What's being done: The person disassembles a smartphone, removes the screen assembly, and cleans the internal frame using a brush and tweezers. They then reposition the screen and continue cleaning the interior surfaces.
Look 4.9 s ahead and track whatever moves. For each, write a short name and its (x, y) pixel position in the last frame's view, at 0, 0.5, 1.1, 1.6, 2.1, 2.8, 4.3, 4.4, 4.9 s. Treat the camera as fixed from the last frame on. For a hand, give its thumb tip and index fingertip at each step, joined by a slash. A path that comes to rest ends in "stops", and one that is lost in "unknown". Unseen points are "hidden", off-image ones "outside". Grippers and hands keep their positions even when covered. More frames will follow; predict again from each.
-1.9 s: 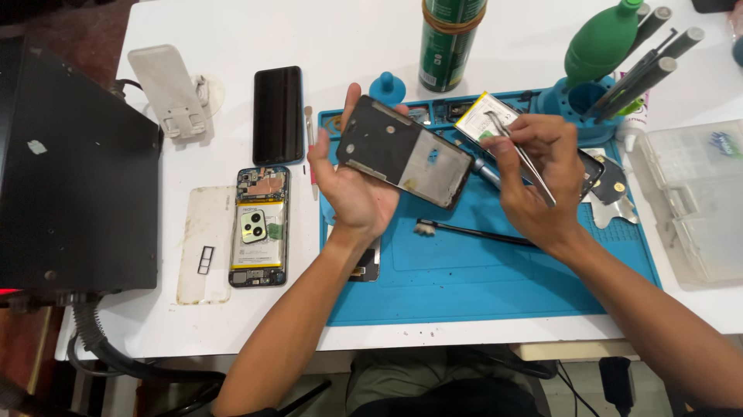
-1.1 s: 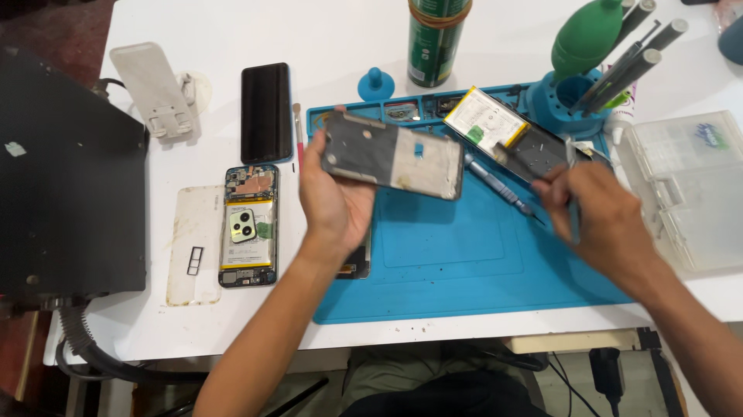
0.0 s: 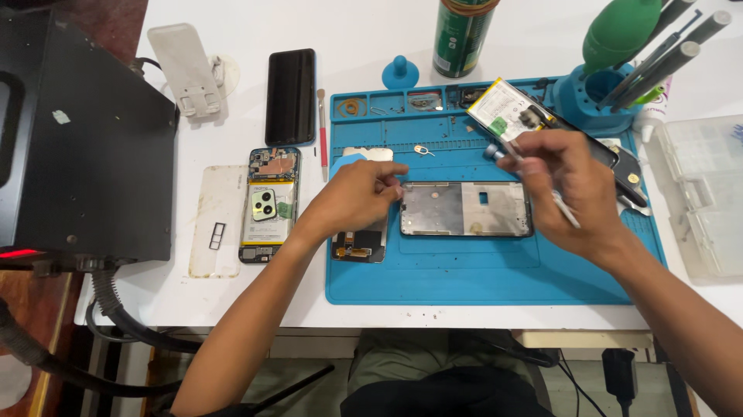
gray metal phone midframe: (466, 208) (463, 211) (470, 185) (480, 187) (469, 210) stops
silver metal tweezers: (541, 185) (510, 181) (547, 152) (536, 153) (509, 179) (469, 199) (434, 201) stops
left hand: (403, 189)/(409, 166) (423, 249)/(429, 172) (430, 191)/(433, 177) (429, 201)/(434, 183) (430, 243)/(427, 215) (407, 245)/(415, 179) (394, 239)/(393, 188) (395, 237)/(390, 189) (402, 239)/(390, 194)
right hand: (523, 161)/(529, 143) (476, 179)/(487, 169) (514, 138)/(527, 131) (506, 141)/(519, 134) (478, 170)/(484, 164) (447, 209)/(452, 197) (430, 204)/(430, 197) stops

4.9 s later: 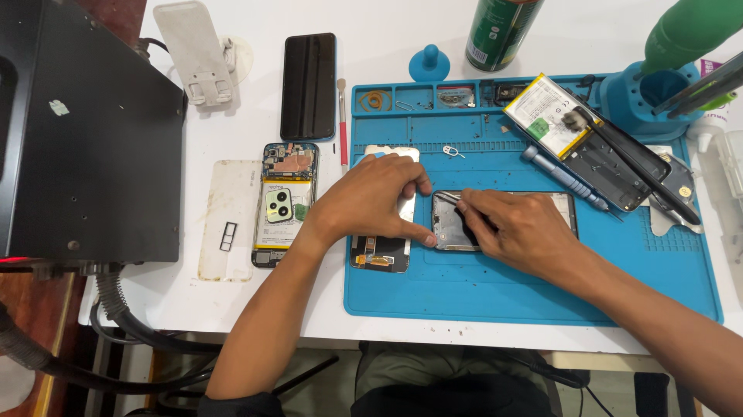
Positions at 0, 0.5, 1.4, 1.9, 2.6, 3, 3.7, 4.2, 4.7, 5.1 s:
silver metal tweezers: (468, 207) (465, 211) (464, 213) (464, 219) (463, 222) (464, 221) (464, 219) (463, 219) (463, 220) (463, 228)
left hand: (430, 249)/(417, 197) (430, 253)/(422, 198) (431, 252)/(425, 198) (445, 267)/(429, 204) (444, 264)/(431, 202) stops
right hand: (467, 212)/(465, 203) (466, 220)/(463, 214) (469, 226)/(462, 214) (468, 230)/(463, 218) (471, 233)/(467, 225) (471, 231)/(467, 223) (473, 231)/(469, 223) (471, 229)/(467, 221) (469, 229)/(469, 224) (470, 239)/(468, 229)

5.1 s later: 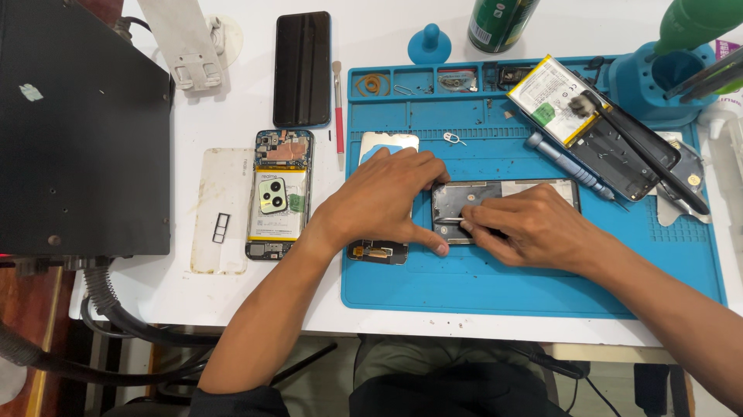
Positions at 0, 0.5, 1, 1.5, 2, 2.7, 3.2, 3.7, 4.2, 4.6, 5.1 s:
silver metal tweezers: (467, 221) (468, 230) (467, 226) (469, 239) (466, 224) (467, 232) (467, 204) (466, 203) (479, 198) stops
left hand: (445, 259)/(437, 190) (442, 258)/(439, 187) (437, 214)/(440, 187) (440, 216)/(440, 188) (440, 215)/(435, 189) (439, 215)/(436, 187) (433, 225)/(428, 189) stops
right hand: (475, 233)/(473, 222) (473, 241)/(470, 230) (472, 237)/(472, 230) (475, 245)/(473, 242) (469, 234)/(476, 232) (471, 241)/(473, 237) (469, 213)/(474, 204) (468, 215)/(472, 206) (478, 207)/(485, 205) stops

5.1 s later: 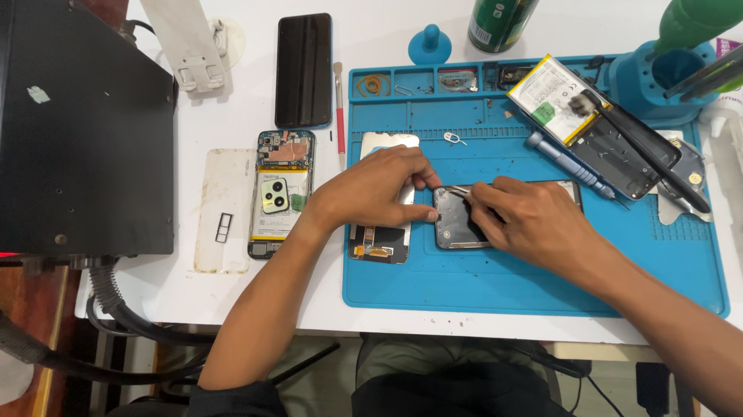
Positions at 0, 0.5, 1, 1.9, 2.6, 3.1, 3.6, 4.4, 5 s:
silver metal tweezers: (472, 196) (465, 210) (466, 197) (480, 197) (472, 198) (478, 195) (484, 192) (504, 190) (436, 167)
left hand: (433, 219)/(429, 190) (431, 223)/(428, 193) (433, 223)/(428, 192) (432, 222)/(427, 190) (435, 223)/(430, 193) (433, 223)/(428, 193) (443, 226)/(426, 193) (447, 228)/(426, 193) (449, 136)/(464, 139)
right hand: (477, 210)/(479, 201) (470, 225)/(469, 211) (468, 210)/(471, 205) (485, 211)/(491, 208) (478, 211)/(479, 200) (487, 210)/(490, 203) (492, 205)/(494, 196) (507, 199)/(504, 187) (471, 227)/(469, 170)

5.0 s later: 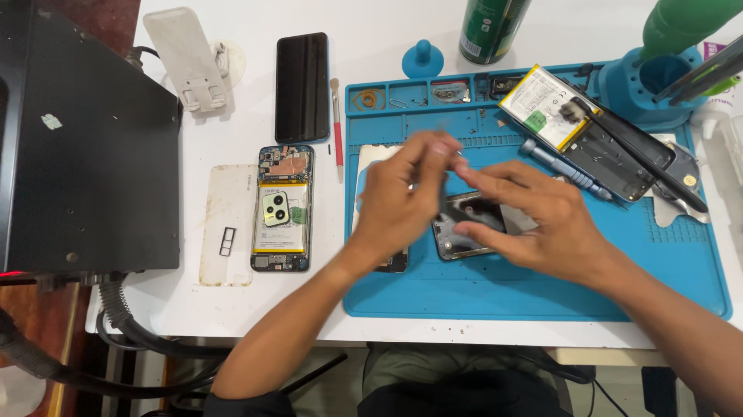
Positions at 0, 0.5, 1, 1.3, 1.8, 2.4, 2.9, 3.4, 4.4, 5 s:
silver metal tweezers: (432, 176) (422, 188) (419, 193) (420, 193) (436, 193) (453, 193) (465, 192) hidden hidden hidden
left hand: (443, 146)/(458, 148) (428, 194)/(424, 184) (418, 199)/(415, 188) (416, 199)/(414, 189) (417, 203)/(423, 196) (438, 208)/(439, 200) (448, 209)/(450, 199) (462, 209)/(464, 195) (529, 192)/(535, 183) (532, 196)/(539, 184)
right hand: (469, 234)/(465, 178) (471, 260)/(466, 209) (471, 258)/(469, 211) (472, 259)/(470, 216) (475, 259)/(468, 216) (479, 255)/(468, 216) (477, 253)/(470, 214) (479, 253)/(477, 223) (495, 259)/(497, 248) (493, 259)/(502, 247)

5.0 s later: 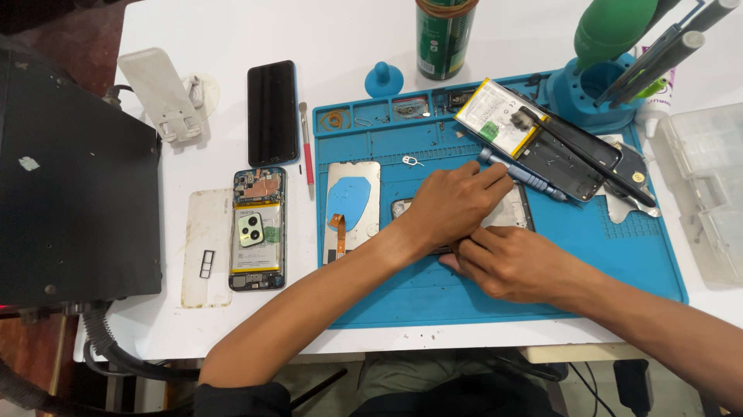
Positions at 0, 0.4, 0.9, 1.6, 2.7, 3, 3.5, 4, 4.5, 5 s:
silver metal tweezers: hidden hidden (462, 192) hidden (422, 200) hidden hidden hidden hidden hidden
left hand: (491, 201)/(495, 190) (462, 213)/(465, 198) (442, 206)/(448, 196) (447, 204)/(454, 193) (405, 211)/(408, 207) (443, 206)/(449, 196) (435, 204)/(440, 198) (489, 193)/(495, 183) (492, 208)/(499, 199) (488, 186)/(480, 187)
right hand: (459, 264)/(466, 252) (457, 264)/(464, 255) (455, 263)/(461, 247) (455, 264)/(458, 251) (451, 263)/(456, 248) (451, 262)/(461, 249) (454, 261)/(458, 244) (467, 278)/(459, 254) (489, 269)/(460, 249) (488, 266)/(457, 246)

